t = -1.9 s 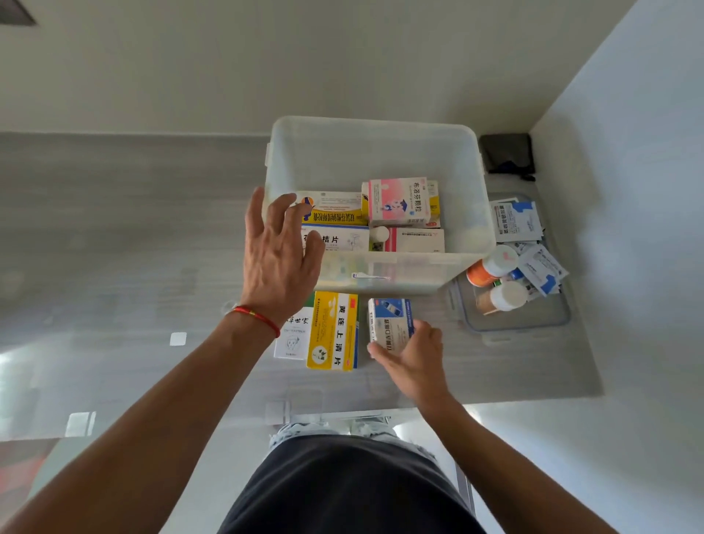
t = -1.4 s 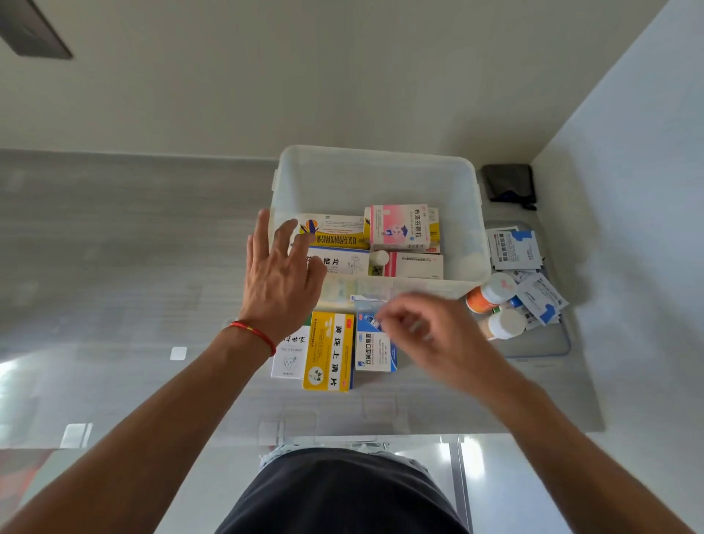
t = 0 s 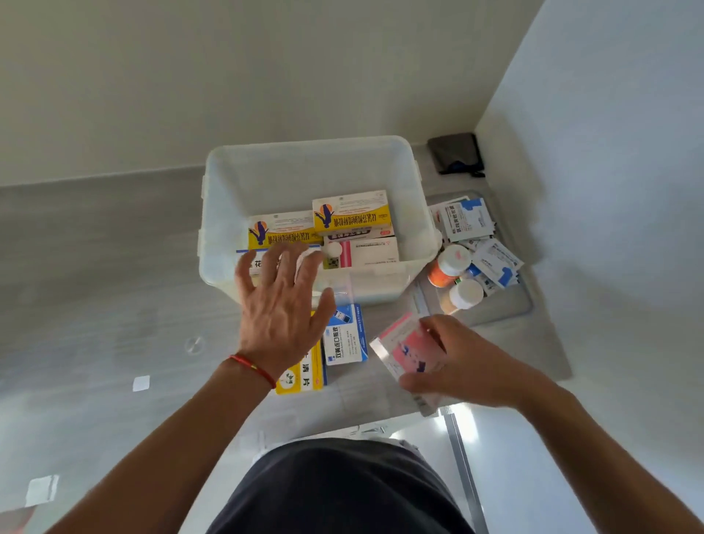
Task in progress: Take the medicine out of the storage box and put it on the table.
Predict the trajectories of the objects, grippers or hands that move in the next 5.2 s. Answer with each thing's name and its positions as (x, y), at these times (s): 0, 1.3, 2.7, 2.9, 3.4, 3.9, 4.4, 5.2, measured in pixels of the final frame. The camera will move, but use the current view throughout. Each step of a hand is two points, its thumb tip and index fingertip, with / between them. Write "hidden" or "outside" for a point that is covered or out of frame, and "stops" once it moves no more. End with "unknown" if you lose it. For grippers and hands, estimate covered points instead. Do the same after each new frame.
pink medicine box with cartoon: (409, 348) (389, 324) stops
small white bottle: (333, 251) (333, 251) (456, 311) (477, 334) (473, 302) (501, 292) hidden hidden
yellow and white medicine box with blue figure: (351, 211) (351, 211) (351, 211) (351, 211) (351, 211) (351, 211) (333, 213) (374, 268)
left hand: (325, 286)/(316, 261) (300, 239)/(304, 232) (467, 316)/(467, 301) (493, 342)/(479, 329) (414, 343)/(424, 323) (347, 230)/(361, 229) (265, 230)/(273, 223) (277, 230)/(287, 224)
right hand: (396, 385)/(409, 329) (389, 197)/(385, 190) (509, 332)/(511, 322) (471, 346)/(477, 333) (466, 309)/(474, 308) (530, 266)/(530, 256) (349, 213)/(348, 202) (361, 281)/(361, 237)

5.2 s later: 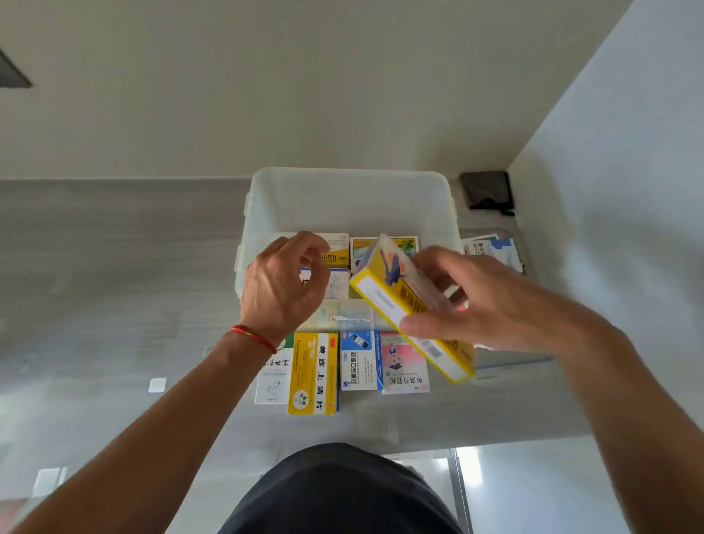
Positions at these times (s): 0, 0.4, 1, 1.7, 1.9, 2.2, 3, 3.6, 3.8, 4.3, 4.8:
yellow and white medicine box with blue figure: (411, 308) (408, 373) (405, 389) stops
purple and white medicine box with landscape picture: (380, 247) (380, 247) (380, 247) (369, 244) (397, 185) (443, 269) (388, 356) (390, 348) stops
white medicine box with pink stripes: (394, 286) (394, 286) (394, 286) (394, 286) (394, 286) (394, 286) (394, 286) (394, 286) (394, 286) (393, 291) (386, 240)
left hand: (314, 256)/(324, 251) (315, 325)/(322, 323) (289, 262)/(301, 258) (296, 264)/(302, 261) (297, 265)/(305, 261) (333, 291)/(344, 285) (360, 377)/(363, 385) (310, 244)/(330, 240) (304, 244)/(315, 237) (301, 246)/(307, 240) (307, 236)/(315, 228)
right hand: (402, 323)/(400, 275) (389, 367)/(419, 366) (382, 233)/(378, 237) (376, 245)/(375, 219) (398, 177)/(411, 156) (464, 244)/(454, 233) (416, 354)/(420, 335) (440, 261)/(429, 266) (404, 229)/(398, 228) (379, 283)/(387, 276) (389, 239)/(390, 211)

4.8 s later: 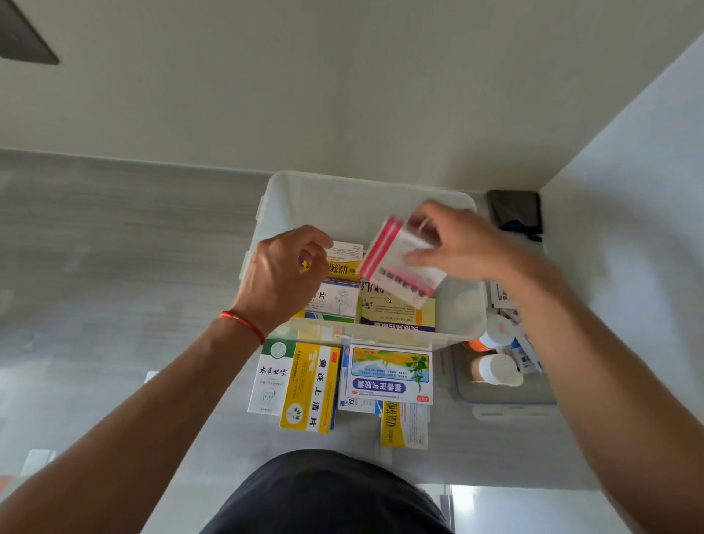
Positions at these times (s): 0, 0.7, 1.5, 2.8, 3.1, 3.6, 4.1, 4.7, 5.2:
white medicine box with pink stripes: (401, 262) (282, 398) (274, 370) stops
beige medicine box with blue and orange stripes: (397, 312) (396, 311) (394, 310) (344, 371) (317, 372) (323, 370) stops
long green and white medicine box: (409, 276) (409, 276) (409, 276) (409, 276) (409, 276) (409, 276) (410, 290) (409, 289) (409, 280)
left hand: (318, 250)/(328, 241) (252, 402)/(258, 385) (252, 324)/(265, 316) (282, 381)/(282, 330) (277, 381)/(271, 353) (283, 327)/(292, 314) (312, 273)/(313, 263) (310, 274)/(312, 265) (343, 282)/(342, 256)
right hand: (405, 260)/(410, 230) (360, 284)/(359, 282) (395, 285)/(390, 275) (379, 356)/(367, 324) (372, 397)/(368, 376) (440, 284)/(433, 284) (423, 262)/(413, 263) (418, 268)/(405, 240) (405, 261)/(398, 226)

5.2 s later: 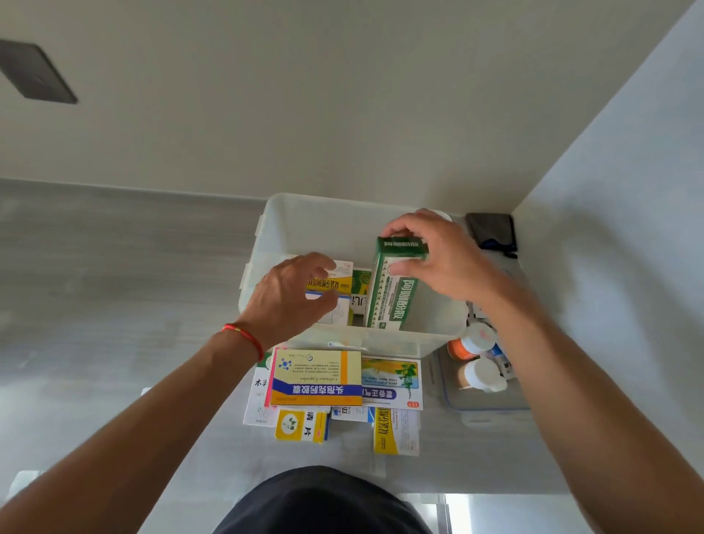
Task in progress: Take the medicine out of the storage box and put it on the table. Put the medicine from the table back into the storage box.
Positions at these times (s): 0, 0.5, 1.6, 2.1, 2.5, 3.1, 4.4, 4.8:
beige medicine box with blue and orange stripes: (316, 378) (316, 378) (316, 378) (316, 378) (316, 378) (316, 379) (399, 283) (395, 302)
long green and white medicine box: (395, 283) (286, 219) outside outside outside hidden hidden hidden
left hand: (336, 290)/(334, 267) (279, 233)/(293, 231) outside outside outside (277, 397)/(280, 364) (318, 286)/(319, 268) (318, 285)/(316, 273)
right hand: (391, 269)/(384, 238) (313, 245)/(319, 170) outside outside outside (360, 407)/(358, 394) (412, 245)/(402, 234) (413, 269)/(398, 263)

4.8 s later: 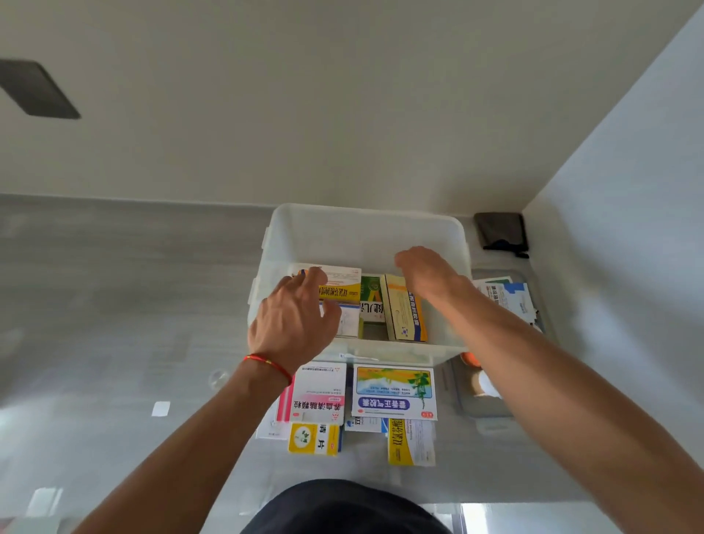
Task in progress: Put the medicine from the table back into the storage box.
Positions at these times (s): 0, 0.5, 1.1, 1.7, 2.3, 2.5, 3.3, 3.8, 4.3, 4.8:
purple and white medicine box with landscape picture: (394, 392) (394, 392) (394, 392) (385, 395) (427, 405) (406, 295) (438, 303) (436, 302) (432, 303) (428, 305)
white medicine box with blue stripe and black lettering: (345, 320) (345, 320) (345, 320) (345, 320) (345, 320) (345, 320) (343, 270) (331, 316) (334, 313) (336, 296)
left hand: (327, 297)/(324, 285) (324, 298)/(323, 289) (283, 398)/(286, 386) (367, 423)/(371, 387) (413, 412)/(408, 371) (390, 300)/(391, 298) (391, 294)/(391, 304) (344, 295)/(350, 290) (328, 324)/(340, 293) (314, 317)/(338, 301)
right hand: (422, 275)/(407, 269) (410, 310)/(386, 290) (407, 404)/(416, 386) (408, 395)/(414, 387) (474, 364)/(462, 334) (475, 260)/(467, 252) (459, 256)/(446, 268) (456, 256)/(446, 268) (448, 261)/(444, 270) (446, 263)/(443, 274)

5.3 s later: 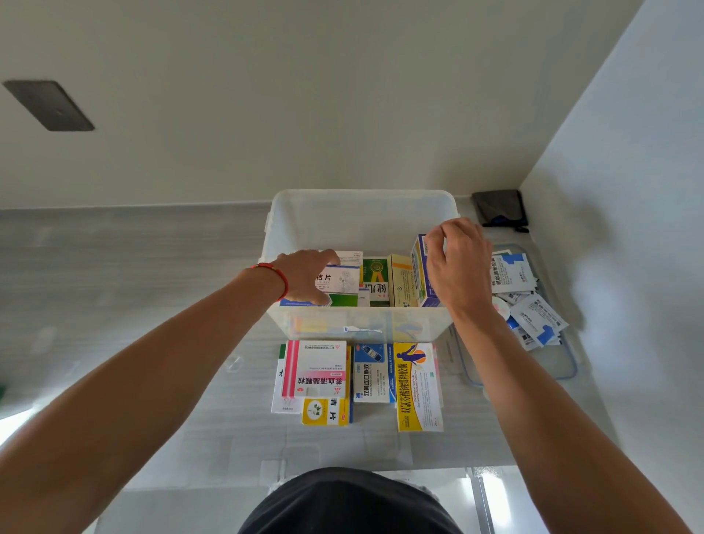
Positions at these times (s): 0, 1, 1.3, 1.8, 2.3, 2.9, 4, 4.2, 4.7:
yellow and white medicine box with blue figure: (418, 386) (418, 386) (418, 386) (418, 386) (418, 386) (412, 384) (387, 261) (392, 265) (380, 273)
purple and white medicine box with landscape picture: (422, 271) (418, 257) stops
white medicine box with pink stripes: (315, 369) (315, 369) (315, 369) (315, 369) (315, 369) (315, 369) (322, 370) (319, 371) (347, 302)
white medicine box with blue stripe and black lettering: (332, 279) (324, 266) (324, 296) (327, 296) (325, 297) (321, 294) (321, 294) (321, 294) hidden
small yellow bottle: (309, 325) (307, 308) (376, 269) (383, 299) (379, 306) hidden hidden hidden hidden
left hand: (326, 303)/(335, 261) (305, 259)/(326, 248) (314, 277)/(330, 271) (308, 276)/(326, 270) (315, 272)/(327, 267) (326, 369)/(334, 360) (314, 412)/(314, 355) (318, 410)/(308, 350) (367, 321)/(332, 267)
right hand: (439, 230)/(439, 242) (304, 302)/(307, 304) (375, 268)/(375, 262) (389, 293)/(386, 291) (391, 297)/(380, 294) (403, 393)/(423, 365) (375, 267)/(398, 240) (376, 264)/(412, 241) (417, 248)/(411, 255)

